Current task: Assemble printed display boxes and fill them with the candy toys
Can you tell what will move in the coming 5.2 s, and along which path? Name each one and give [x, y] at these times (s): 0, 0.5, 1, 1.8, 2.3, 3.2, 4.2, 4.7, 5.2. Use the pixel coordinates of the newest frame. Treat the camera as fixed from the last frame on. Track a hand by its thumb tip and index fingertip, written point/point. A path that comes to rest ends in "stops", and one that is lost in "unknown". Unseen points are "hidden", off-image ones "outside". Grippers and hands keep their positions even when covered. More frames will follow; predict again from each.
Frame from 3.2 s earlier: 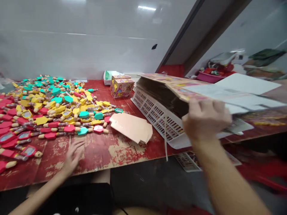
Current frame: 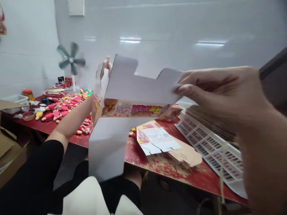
printed display box with white interior: [130, 109] [118, 133] [108, 135] [114, 139] [115, 139] [114, 139] stops
left hand: [107, 55]/[112, 76] [113, 120]/[118, 114] [101, 122]/[101, 123] [98, 141]/[102, 132] [102, 136]/[104, 134] [102, 136]/[104, 133] [100, 137]/[100, 135] [101, 136]/[102, 134] [101, 134]/[102, 134]
right hand: [176, 88]/[172, 96] [144, 135]/[146, 140] [118, 137]/[119, 138] [112, 143]/[112, 140] unknown

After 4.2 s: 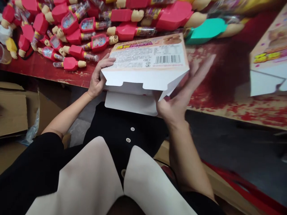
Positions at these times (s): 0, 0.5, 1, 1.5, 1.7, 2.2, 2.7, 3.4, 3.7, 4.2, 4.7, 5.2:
printed display box with white interior: [143, 69] [139, 72] [138, 73] [138, 73] [139, 73] [135, 68] [134, 77] [150, 100] [181, 46] outside [172, 32] [155, 61]
left hand: [109, 75]/[112, 64] [110, 71]/[115, 63] [109, 67]/[114, 63] [106, 69]/[118, 60] [117, 85]/[120, 64] [123, 77]/[114, 56] [136, 85]/[132, 81] unknown
right hand: [158, 89]/[187, 59] [158, 87]/[157, 69] [164, 83]/[166, 68] [166, 85]/[167, 64] [159, 99]/[162, 68] [153, 76]/[157, 63] [164, 81]/[172, 61] unknown

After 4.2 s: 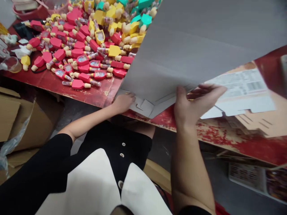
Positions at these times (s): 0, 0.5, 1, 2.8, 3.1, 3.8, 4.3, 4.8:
printed display box with white interior: [173, 66] [150, 81] [145, 92] [149, 68] [145, 42] [152, 48] [160, 44] [160, 44]
flat printed box blank: [238, 93] [238, 93] [238, 93] [238, 93] [238, 93] outside [229, 80] [229, 80]
tan slotted cardboard insert: hidden hidden hidden hidden hidden outside [250, 119] [217, 108]
left hand: [132, 102]/[132, 103] [129, 96]/[130, 97] [149, 94]/[147, 94] [130, 109]/[133, 104] [125, 105]/[126, 98] [141, 97]/[145, 90] [211, 91]/[195, 90] [177, 89]/[159, 77]
right hand: [176, 91]/[198, 88] [191, 98]/[187, 96] [154, 105]/[162, 85] [191, 32]/[194, 29] [247, 93]/[281, 84] outside [251, 164]/[253, 157] [254, 123]/[282, 115]

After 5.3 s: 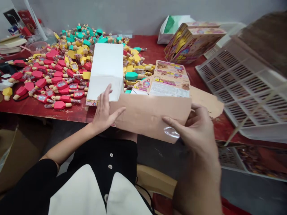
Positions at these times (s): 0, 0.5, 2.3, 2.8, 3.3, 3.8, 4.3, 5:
tan slotted cardboard insert: [150, 116] [132, 94] [109, 97] [115, 111] [117, 121] [117, 132] [111, 135] [111, 120]
left hand: [130, 110]/[119, 88] [118, 96]/[113, 93] [96, 96]/[94, 88] [96, 111]/[95, 104] [97, 121]/[97, 118] [101, 133]/[99, 127] [101, 137]/[101, 135] [101, 117]/[102, 110]
right hand: [160, 118]/[177, 104] [148, 121]/[175, 112] unknown

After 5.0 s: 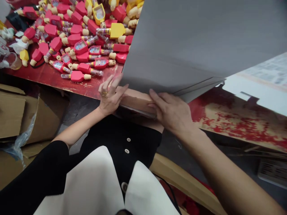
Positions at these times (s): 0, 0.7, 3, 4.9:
printed display box with white interior: [173, 63] [172, 60] [86, 20] [138, 13]
tan slotted cardboard insert: [137, 102] [141, 95] [119, 82] [119, 82]
red candy toy: hidden hidden [143, 44] [109, 61]
left hand: [126, 96]/[128, 87] [129, 73]/[128, 63] [79, 67]/[81, 71] [118, 96]/[123, 93]
right hand: [148, 103]/[147, 93] [157, 86]/[157, 90] [134, 71]/[138, 61] [87, 81]/[97, 82]

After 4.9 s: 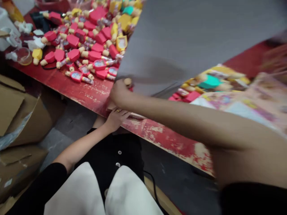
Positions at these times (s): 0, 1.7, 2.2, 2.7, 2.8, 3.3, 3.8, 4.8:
printed display box with white interior: [164, 57] [161, 53] [164, 54] [159, 44] [161, 40] [161, 35] [160, 44] [161, 71]
red candy toy: [128, 87] [135, 89] [132, 89] [123, 86] [123, 86] [127, 84] [135, 86] [135, 86]
teal candy toy: hidden [237, 122] [147, 98] [143, 85] [143, 84] [149, 90] stops
yellow candy toy: hidden hidden hidden hidden hidden [211, 63] [188, 137] [124, 91]
left hand: [126, 117]/[129, 115] [123, 83]/[109, 66] [126, 94]/[113, 76] [126, 93]/[111, 75] [125, 92]/[110, 75] [128, 91]/[112, 72] [156, 134]/[160, 124] [122, 119]/[126, 111]
right hand: [100, 96]/[110, 100] [223, 126]/[221, 115] [159, 99]/[153, 101] [135, 93]/[132, 95] [135, 90]/[128, 82] [209, 67]/[219, 62] [210, 146]/[200, 131] [120, 95]/[129, 89]

